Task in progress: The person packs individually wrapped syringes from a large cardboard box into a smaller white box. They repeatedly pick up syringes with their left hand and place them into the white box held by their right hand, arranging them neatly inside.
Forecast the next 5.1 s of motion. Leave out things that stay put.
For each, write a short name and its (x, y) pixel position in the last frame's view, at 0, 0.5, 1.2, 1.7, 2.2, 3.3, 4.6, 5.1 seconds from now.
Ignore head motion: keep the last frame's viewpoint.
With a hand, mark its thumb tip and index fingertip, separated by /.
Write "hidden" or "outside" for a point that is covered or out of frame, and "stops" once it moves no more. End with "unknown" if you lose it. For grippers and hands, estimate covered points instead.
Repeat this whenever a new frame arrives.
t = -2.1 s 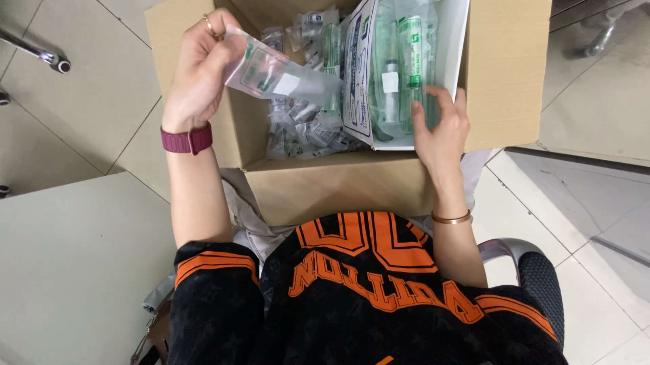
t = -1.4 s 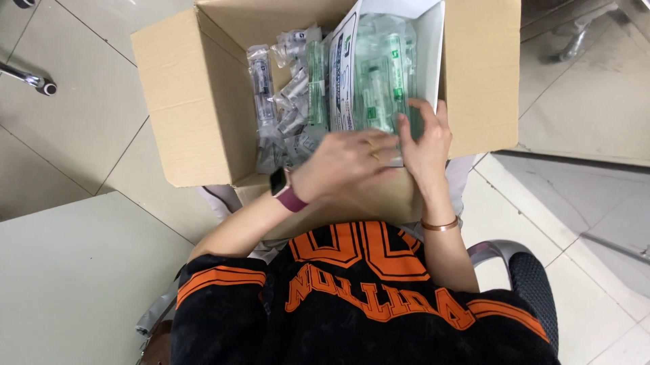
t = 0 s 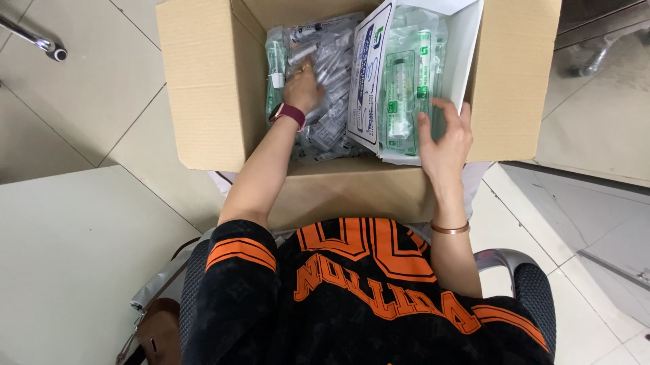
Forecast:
white syringe box: (415, 79) (415, 78) (417, 77) (411, 82) (413, 84) (502, 114) (505, 129) (493, 134)
green wrapped syringe: (275, 73) (273, 45) (421, 77) (422, 81) (422, 81) (547, 117) (548, 150) (539, 152)
left hand: (322, 90)/(307, 52) (284, 78)/(265, 44) (382, 79)/(378, 55) (293, 92)/(294, 87) (318, 114)/(301, 94) (390, 121)/(408, 109) (356, 86)/(353, 72) (355, 97)/(357, 67)
right hand: (423, 115)/(432, 103) (425, 113)/(436, 97) (430, 110)/(464, 78) (417, 124)/(449, 76) (419, 124)/(442, 84) (576, 167)/(590, 127) (562, 183)/(578, 145) (547, 181)/(560, 147)

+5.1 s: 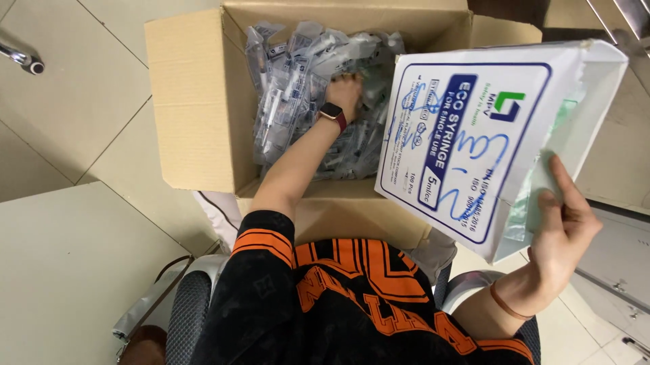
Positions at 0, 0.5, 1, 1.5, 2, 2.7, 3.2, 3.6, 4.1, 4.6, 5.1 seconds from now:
white syringe box: (493, 147) (494, 152) (479, 128) (450, 124) (443, 99) (434, 92) stops
green wrapped syringe: hidden hidden hidden (426, 146) (416, 113) hidden hidden hidden hidden hidden hidden
green wrapped syringe: (540, 167) (543, 164) (507, 142) (463, 142) (451, 104) (460, 108) (460, 108) (460, 108) hidden hidden hidden
bunch of green wrapped syringes: (370, 83) (362, 72) (352, 58) (303, 70) (309, 77) (337, 92) (324, 99) (352, 94) (343, 103) (336, 97) (362, 63)
left hand: (351, 105)/(353, 75) (389, 88)/(396, 77) (330, 101)/(327, 85) (316, 71)/(310, 62) (310, 74)/(311, 64) (350, 114)/(344, 98) (338, 110)/(342, 95) (358, 97)/(363, 88) (352, 99)/(356, 79) (340, 90)/(342, 79) (378, 71)/(367, 49)
right hand: (547, 195)/(559, 162) (551, 195)/(561, 165) (536, 179)/(544, 148) (494, 178)/(495, 143) (477, 136)/(474, 99) (383, 145)/(401, 99) (397, 119)/(409, 88) (367, 114)/(389, 70) (423, 92)/(412, 61) (420, 102)/(403, 81) (422, 98)/(453, 44)

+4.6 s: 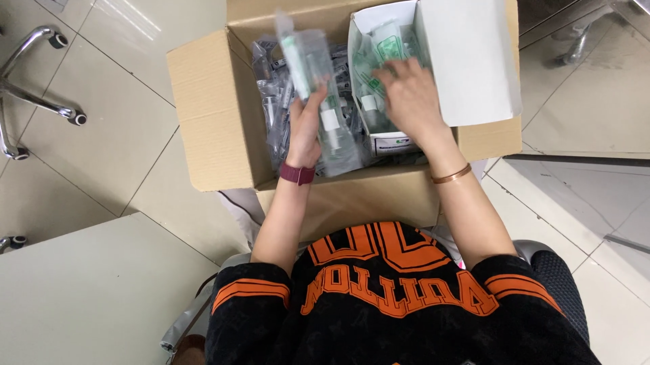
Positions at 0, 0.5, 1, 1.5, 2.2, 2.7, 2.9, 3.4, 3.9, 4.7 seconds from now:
white syringe box: (398, 75) (398, 75) (398, 75) (411, 83) (412, 82) (417, 83) (419, 81) (419, 83) (412, 88) (410, 84)
bunch of green wrapped syringes: (318, 96) (336, 64) (388, 74) (388, 74) (388, 74) (388, 74) (388, 74) (388, 74) hidden hidden
green wrapped syringe: hidden hidden hidden hidden (331, 105) (305, 79) (289, 75) (415, 87) (394, 101) (394, 101)
left hand: (321, 90)/(323, 82) (350, 68)/(341, 52) (364, 79)/(358, 55) (333, 122)/(345, 111) (322, 117)/(316, 107) (301, 99)/(294, 78) (292, 88)/(275, 47) (383, 120)/(401, 91) (332, 78)/(340, 78) (329, 122)/(338, 100)
right hand: (397, 89)/(378, 74) (401, 87)/(417, 33) (414, 81)/(411, 24) (380, 125)/(392, 95) (387, 126)/(391, 95) (391, 125)/(394, 95) (392, 125)/(396, 95) (435, 97)/(439, 66) (392, 132)/(415, 68) (387, 125)/(397, 83)

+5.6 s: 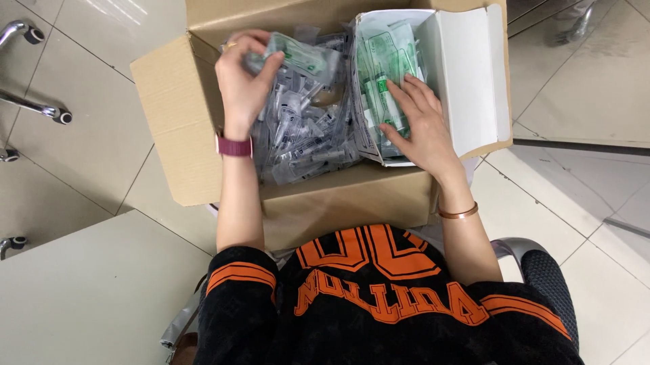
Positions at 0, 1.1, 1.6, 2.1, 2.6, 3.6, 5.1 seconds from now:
green wrapped syringe: (301, 58) (380, 93) (380, 93) (380, 93) (380, 93) (380, 93) hidden
green wrapped syringe: hidden hidden hidden hidden hidden (344, 106) (385, 91)
left hand: (279, 58)/(268, 57) (356, 129)/(349, 109) (330, 151)/(331, 105) (267, 91)/(257, 70) (307, 143)/(314, 132) (353, 108)/(331, 64) (313, 135)/(312, 136)
right hand: (380, 127)/(390, 82) (380, 134)/(389, 81) (376, 132)/(381, 79) (377, 131)/(382, 78) (378, 128)/(384, 79) (382, 118)/(388, 75) (419, 112)/(407, 70)

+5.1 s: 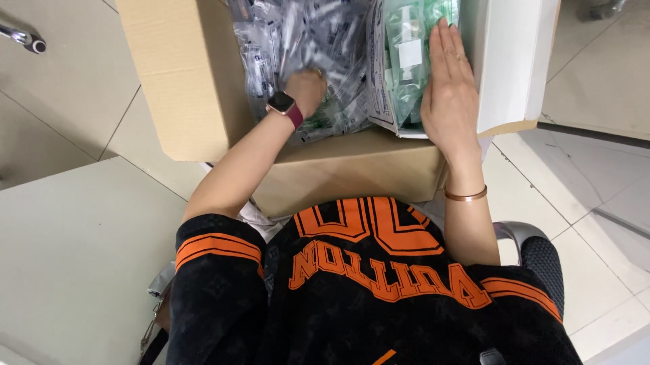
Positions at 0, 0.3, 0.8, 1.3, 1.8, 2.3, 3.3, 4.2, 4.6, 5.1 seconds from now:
white syringe box: (425, 57) (423, 57) (424, 54) (426, 54) (428, 55) (435, 48) (411, 41) (414, 53) (417, 53) (423, 43)
green wrapped syringe: (323, 106) (323, 106) (323, 106) (328, 98) (292, 69) (346, 58) (380, 38) (395, 56) stops
left hand: (314, 96)/(313, 97) (319, 131)/(327, 82) (339, 128)/(336, 110) (315, 124)/(311, 97) (303, 52)/(304, 42) (334, 8)/outside outside (307, 92)/(296, 71) (299, 89)/(326, 85) (313, 93)/(324, 89)
right hand: (443, 81)/(438, 29) (437, 79)/(437, 30) (434, 80)/(435, 32) (435, 79)/(438, 33) (434, 82)/(437, 35) (433, 96)/(456, 26) (402, 87)/(409, 35) (405, 83)/(412, 75) (408, 82)/(412, 71) (411, 85)/(415, 75)

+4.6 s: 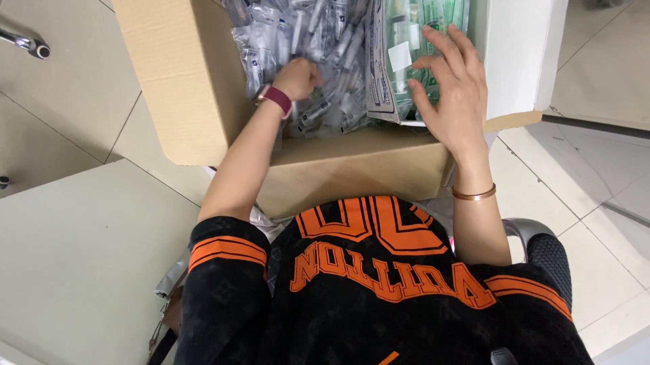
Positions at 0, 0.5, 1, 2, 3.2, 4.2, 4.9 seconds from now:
white syringe box: (422, 53) (429, 43) (440, 37) (443, 56) (430, 58) (435, 55) (433, 53)
green wrapped syringe: hidden hidden hidden (421, 64) (405, 55) (405, 55) hidden
green wrapped syringe: hidden hidden hidden hidden hidden (331, 98) (425, 62)
left hand: (304, 89)/(330, 85) (317, 93)/(328, 89) (307, 91)/(306, 92) (429, 40)/outside (326, 78)/(331, 69) (312, 100)/(323, 77) (384, 59)/(449, 16)
right hand: (414, 82)/(418, 71) (417, 85)/(421, 75) (422, 87)/(425, 76) (441, 81)/(463, 30) (415, 80)/(425, 29) (414, 81)/(426, 30) (444, 81)/(471, 18)

